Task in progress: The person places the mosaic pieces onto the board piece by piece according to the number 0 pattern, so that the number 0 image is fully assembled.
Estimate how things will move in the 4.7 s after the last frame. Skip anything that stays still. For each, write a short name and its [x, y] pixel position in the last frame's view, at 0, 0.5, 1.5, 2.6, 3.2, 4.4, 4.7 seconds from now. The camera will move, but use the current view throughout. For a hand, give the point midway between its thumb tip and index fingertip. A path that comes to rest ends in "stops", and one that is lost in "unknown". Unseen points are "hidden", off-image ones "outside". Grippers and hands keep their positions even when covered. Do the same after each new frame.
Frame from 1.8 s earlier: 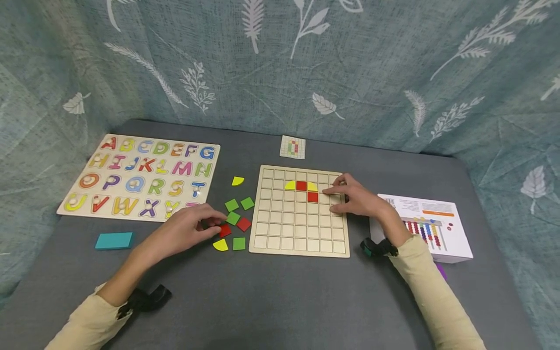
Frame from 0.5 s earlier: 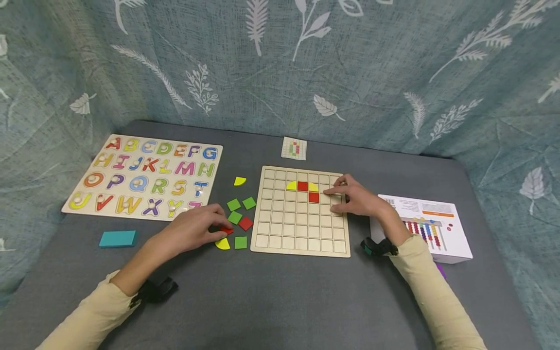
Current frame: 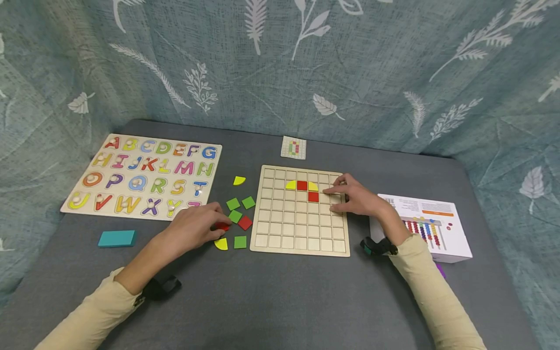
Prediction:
red square mosaic tile: [223, 227] [218, 225] [268, 197] [312, 204] stops
left hand: [220, 229] [216, 229] [262, 203] [304, 207] stops

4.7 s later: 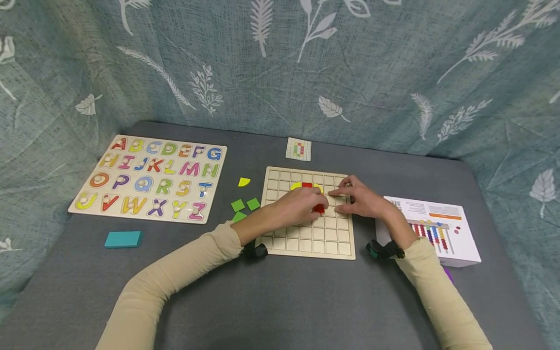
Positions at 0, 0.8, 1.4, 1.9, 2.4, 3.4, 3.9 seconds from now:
left hand: [310, 212] [309, 211] [309, 213] [301, 219] [243, 215] [237, 225] [245, 221]

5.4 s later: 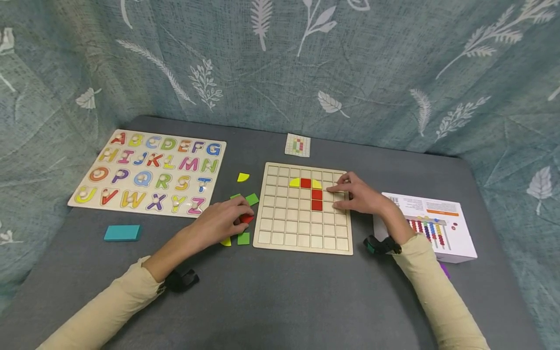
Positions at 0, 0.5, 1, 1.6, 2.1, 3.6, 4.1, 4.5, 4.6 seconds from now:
red square mosaic tile: [247, 219] [247, 218] [254, 211] [295, 214] [319, 218] stops
left hand: [242, 220] [243, 221] [250, 214] [286, 216] [311, 221] stops

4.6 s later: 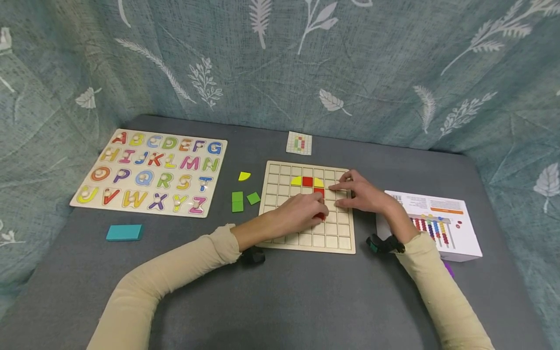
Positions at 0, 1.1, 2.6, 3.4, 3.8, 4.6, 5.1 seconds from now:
left hand: [311, 218] [221, 233] [211, 239] [211, 240] [213, 239] [219, 238] [220, 240]

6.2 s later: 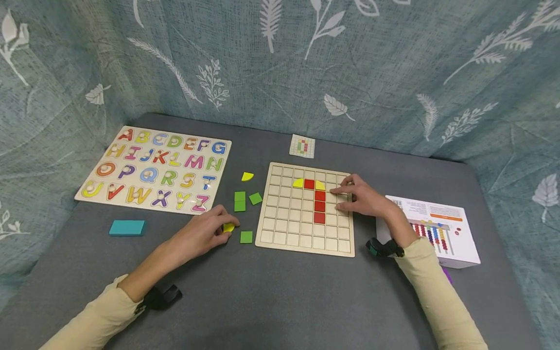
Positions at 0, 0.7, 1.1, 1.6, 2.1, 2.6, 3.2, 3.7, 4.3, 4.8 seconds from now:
yellow quarter-circle mosaic tile: [228, 227] [234, 236] [253, 238] [297, 244] [319, 228] stops
left hand: [226, 228] [229, 240] [247, 241] [289, 246] [309, 232] [308, 230] [310, 228] [297, 232] [234, 234] [233, 235]

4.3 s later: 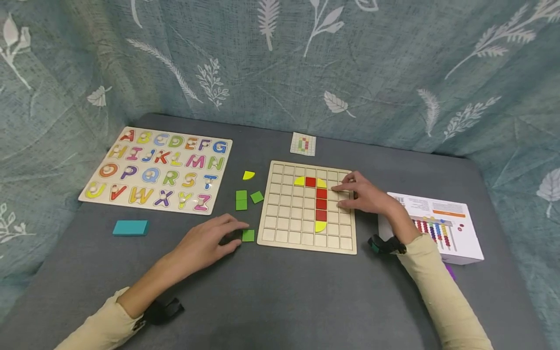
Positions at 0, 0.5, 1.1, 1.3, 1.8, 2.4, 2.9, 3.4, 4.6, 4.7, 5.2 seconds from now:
green square mosaic tile: [248, 235] [248, 235] [248, 235] [248, 235] [248, 235] [248, 237] [250, 231] [250, 225] [246, 213] [246, 213] [256, 215]
left hand: [236, 233] [235, 233] [235, 237] [239, 235] [239, 236] [244, 238] [246, 230] [245, 226] [240, 215] [240, 214] [249, 222]

